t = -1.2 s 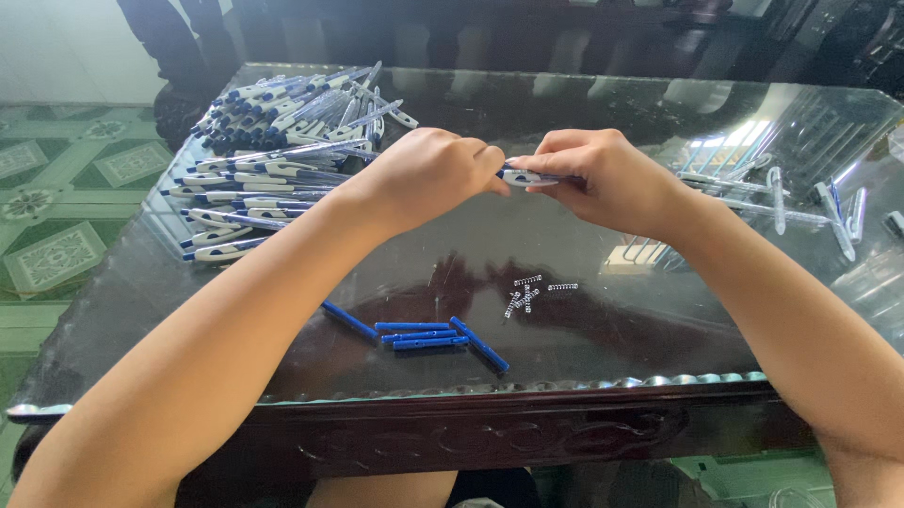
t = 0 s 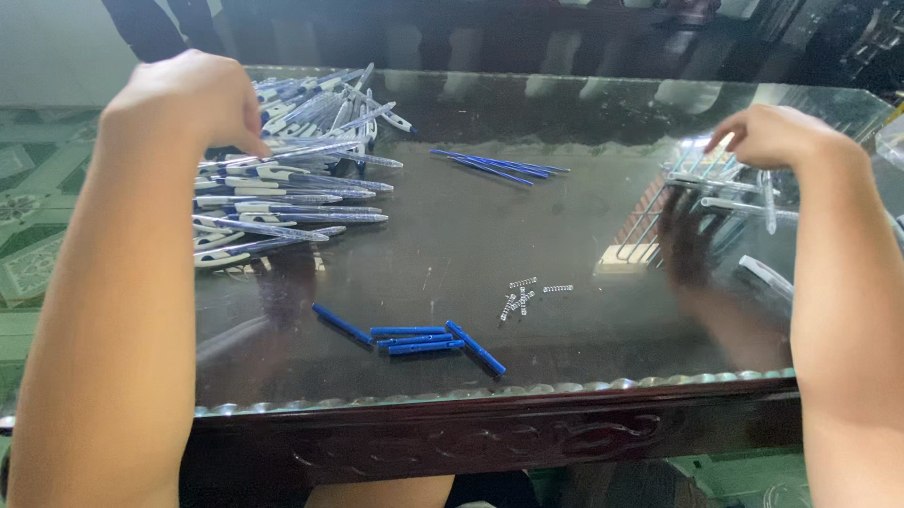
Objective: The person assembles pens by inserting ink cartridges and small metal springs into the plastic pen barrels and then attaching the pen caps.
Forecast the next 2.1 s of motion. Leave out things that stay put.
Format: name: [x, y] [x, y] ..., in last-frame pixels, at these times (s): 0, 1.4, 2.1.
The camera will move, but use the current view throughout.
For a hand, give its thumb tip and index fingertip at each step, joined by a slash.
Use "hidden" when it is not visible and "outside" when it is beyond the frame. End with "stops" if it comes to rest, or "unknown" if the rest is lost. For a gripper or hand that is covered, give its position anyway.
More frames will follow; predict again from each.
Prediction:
clear pen barrel with white clip: [713, 183] [562, 132] [579, 161]
left hand: [270, 158]/[250, 139] [554, 286]/[543, 267] [504, 168]/[498, 164]
right hand: [746, 147]/[703, 160] [587, 126]/[566, 91] [577, 154]/[584, 186]

